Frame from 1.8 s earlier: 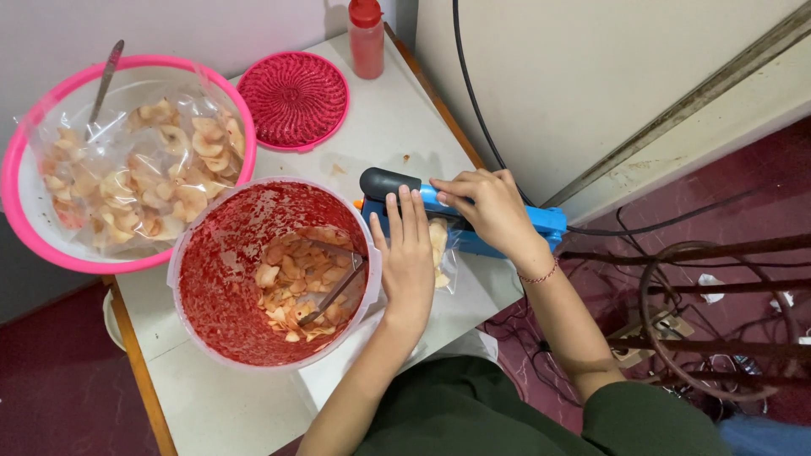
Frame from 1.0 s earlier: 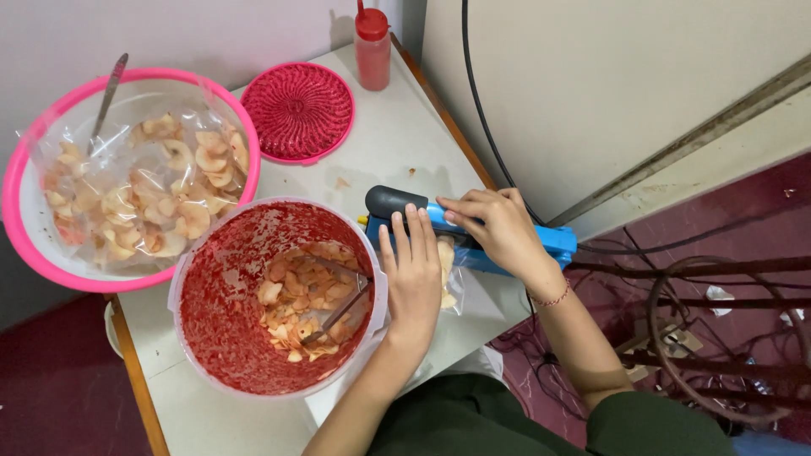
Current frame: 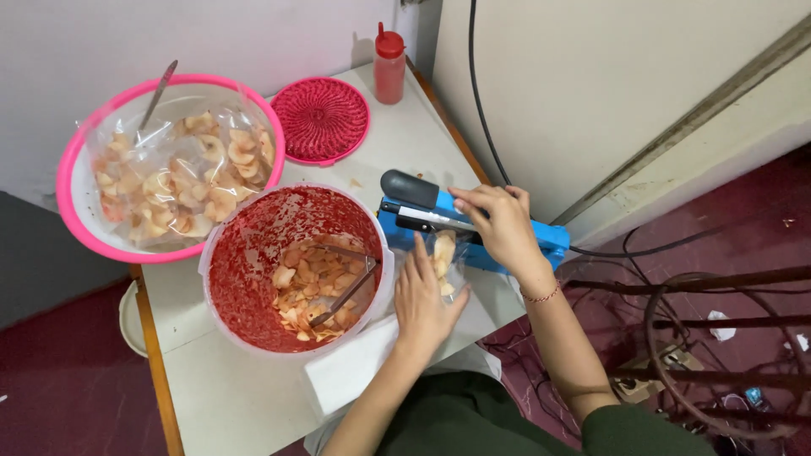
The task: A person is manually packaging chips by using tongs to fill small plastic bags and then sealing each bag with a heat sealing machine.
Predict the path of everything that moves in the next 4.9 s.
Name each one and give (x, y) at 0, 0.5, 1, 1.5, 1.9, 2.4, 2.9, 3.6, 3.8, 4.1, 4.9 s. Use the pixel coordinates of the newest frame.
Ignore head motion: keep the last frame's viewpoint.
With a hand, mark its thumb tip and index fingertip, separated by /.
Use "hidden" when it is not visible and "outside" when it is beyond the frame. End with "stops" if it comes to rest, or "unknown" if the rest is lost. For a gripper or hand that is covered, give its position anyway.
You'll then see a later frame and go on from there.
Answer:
small clear bag filled with chips: (444, 260) (445, 252) (443, 241) (474, 298) (469, 291) (457, 286) (447, 339) (426, 342) (424, 339) (405, 321) (330, 325)
left hand: (470, 290)/(416, 233) (461, 274)/(423, 234) (454, 258)/(423, 228) (491, 326)/(452, 283) (485, 325)/(440, 287) (471, 320)/(434, 268) (447, 362)/(471, 317) (404, 333)/(441, 313) (428, 345)/(436, 315) (421, 338)/(401, 303) (348, 342)/(296, 319)
right hand: (457, 199)/(449, 189) (522, 206)/(515, 193) (558, 236)/(552, 228) (533, 251)/(529, 239) (511, 270)/(520, 234) (502, 301)/(524, 254) (489, 297)/(495, 265) (463, 311)/(489, 247) (445, 316)/(482, 249) (441, 318)/(470, 260) (428, 314)/(413, 264)

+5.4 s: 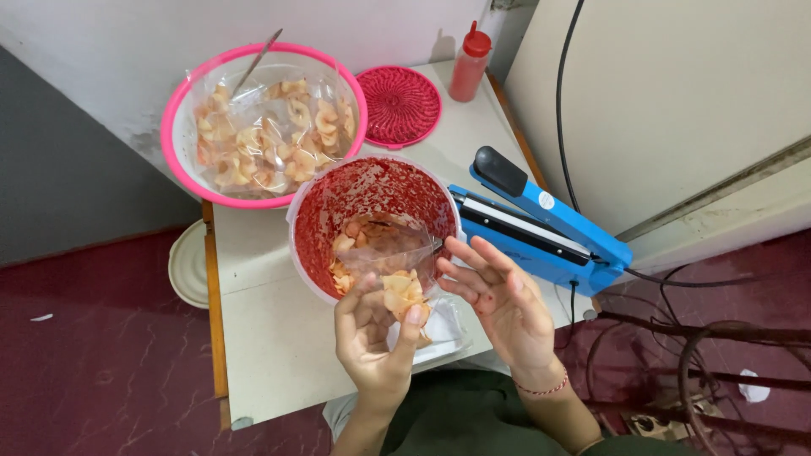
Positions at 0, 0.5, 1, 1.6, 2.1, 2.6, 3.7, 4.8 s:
small clear bag filled with chips: (400, 291) (389, 283) (339, 219) (253, 31) (269, 72) (267, 76) (253, 84) (253, 84)
left hand: (416, 312)/(373, 279) (406, 312)/(353, 289) (386, 276)/(312, 215) (254, 45)/(242, 10) (259, 64)/(265, 57) (266, 108)/(272, 79) (349, 214)/(318, 153) (429, 347)/(431, 327)
right hand: (508, 279)/(473, 243) (425, 319)/(414, 279) (378, 255)/(354, 191) (279, 89)/(253, 5) (255, 103)/(266, 68) (273, 115)/(285, 99) (343, 198)/(317, 122) (452, 311)/(447, 295)

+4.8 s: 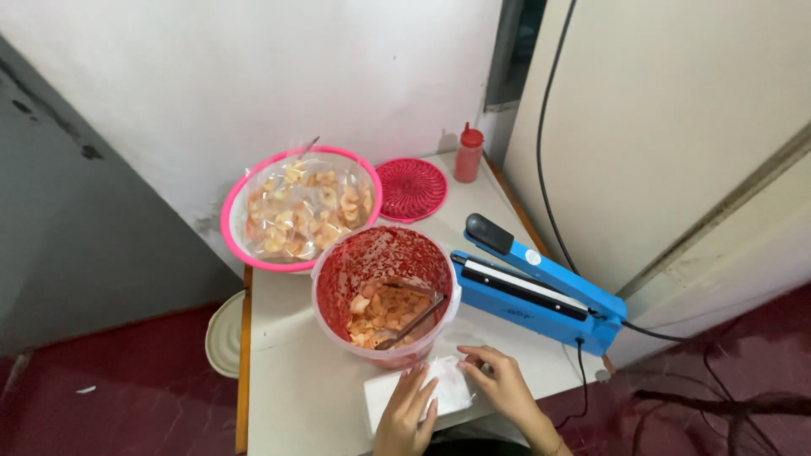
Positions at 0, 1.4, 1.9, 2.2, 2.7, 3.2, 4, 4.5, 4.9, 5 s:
small clear plastic bag: hidden (446, 381) (447, 379) (453, 380) (455, 382) (456, 384) (451, 393) (440, 411) (424, 397) (425, 397)
left hand: (435, 400)/(437, 379) (436, 399)/(438, 377) (434, 398)/(436, 379) (434, 400)/(437, 380) (437, 400)/(437, 379) (434, 399)/(435, 377) (467, 426)/(447, 376) (436, 422)/(433, 414) (394, 403)/(390, 387) (385, 401)/(386, 382)
right hand: (458, 365)/(454, 349) (459, 371)/(461, 324) (455, 376)/(457, 328) (463, 377)/(464, 333) (460, 374)/(463, 329) (469, 371)/(471, 329) (471, 411)/(462, 361) (487, 405)/(455, 373) (452, 408)/(449, 405) (454, 406)/(452, 402)

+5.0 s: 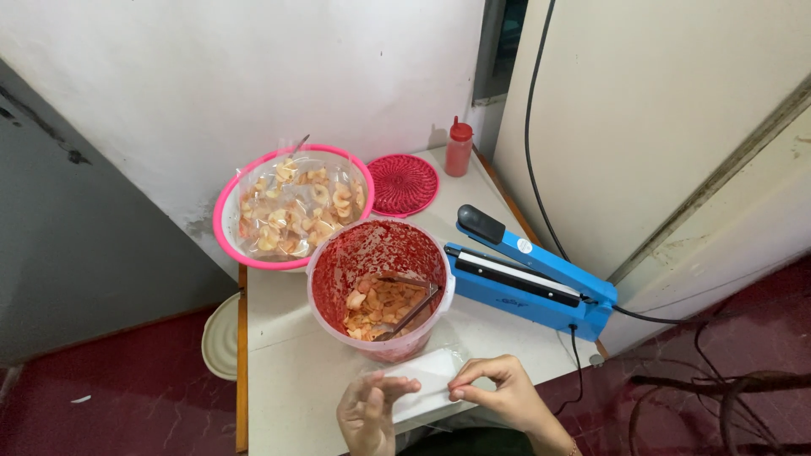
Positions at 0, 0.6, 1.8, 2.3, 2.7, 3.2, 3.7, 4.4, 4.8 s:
small clear plastic bag: (422, 385) (417, 381) (431, 396) (434, 394) (435, 398) (441, 386) (428, 377) (444, 398) (450, 400)
left hand: (382, 391)/(383, 372) (393, 386)/(395, 379) (416, 398)/(412, 393) (438, 401)/(431, 395) (448, 405)/(446, 386) (434, 409)/(428, 401) (401, 404)/(403, 394) (437, 413)/(433, 402) (439, 405)/(451, 398)
right hand: (450, 392)/(448, 388) (449, 391)/(442, 382) (438, 429)/(421, 375) (447, 397)/(433, 376) (446, 397)/(442, 390) (477, 363)/(474, 363) (481, 369)/(470, 360) (452, 400)/(450, 394) (451, 406)/(453, 396)

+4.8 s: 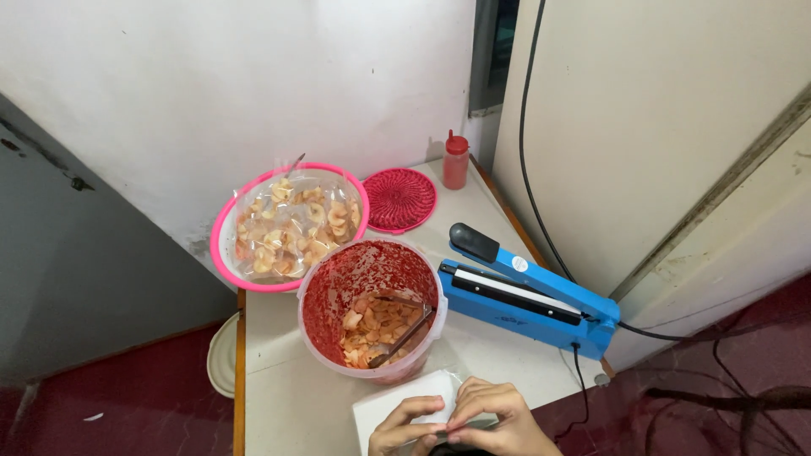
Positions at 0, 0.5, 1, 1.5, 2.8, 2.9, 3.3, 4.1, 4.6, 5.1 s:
small clear plastic bag: (444, 431) (430, 428) (430, 427) (426, 431) (414, 434) (410, 430) (392, 454) (362, 450) (352, 440) (348, 438)
metal tongs with black grip: (405, 327) (405, 327) (405, 327) (405, 327) (405, 327) (405, 327) (405, 327) (372, 308) (368, 306) (380, 289)
left hand: (433, 435)/(445, 427) (421, 451)/(405, 446) (416, 446)/(422, 415) (393, 444)/(414, 431) (400, 431)/(408, 427) (393, 429)/(399, 427) (392, 434)/(382, 430) (365, 427)/(359, 425) (350, 423)/(352, 422) (325, 424)/(336, 429)
right hand: (443, 438)/(446, 427) (436, 443)/(430, 423) (430, 427)/(430, 422) (441, 442)/(435, 412) (432, 433)/(426, 423) (440, 414)/(433, 406) (391, 326)/(383, 310) (393, 302)/(399, 303) (380, 303)/(387, 305) (397, 293)/(386, 287)

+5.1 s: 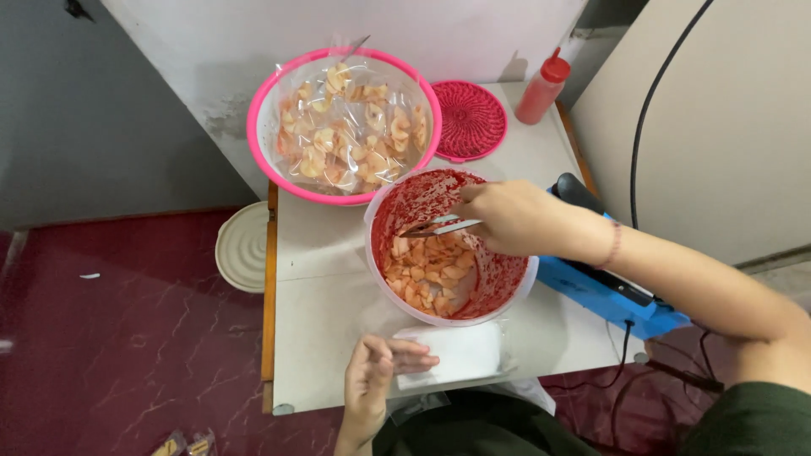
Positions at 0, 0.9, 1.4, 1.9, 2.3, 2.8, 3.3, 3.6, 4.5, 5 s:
small clear plastic bag: (408, 374) (462, 346) (458, 340) (403, 357) (378, 362) (450, 367) (456, 329) (441, 363) (390, 344) (401, 349)
metal tongs with black grip: (456, 223) (577, 273) (568, 281) (492, 233) (445, 242) (469, 262) (482, 271) (504, 232) (430, 243) (445, 244)
left hand: (387, 356)/(394, 361) (483, 346)/(461, 346) (469, 344)/(453, 341) (401, 349)/(401, 347) (370, 352)/(371, 351) (446, 349)/(424, 343) (474, 287)/(449, 306) (432, 338)/(420, 338) (372, 352)/(375, 352) (381, 358)/(385, 358)
right hand: (475, 232)/(460, 221) (608, 293)/(567, 267) (598, 296)/(551, 271) (520, 246)/(495, 221) (464, 248)/(452, 239) (489, 301)/(462, 227) (525, 315)/(498, 244) (545, 263)/(548, 215) (459, 310)/(464, 246) (458, 282)/(467, 242)

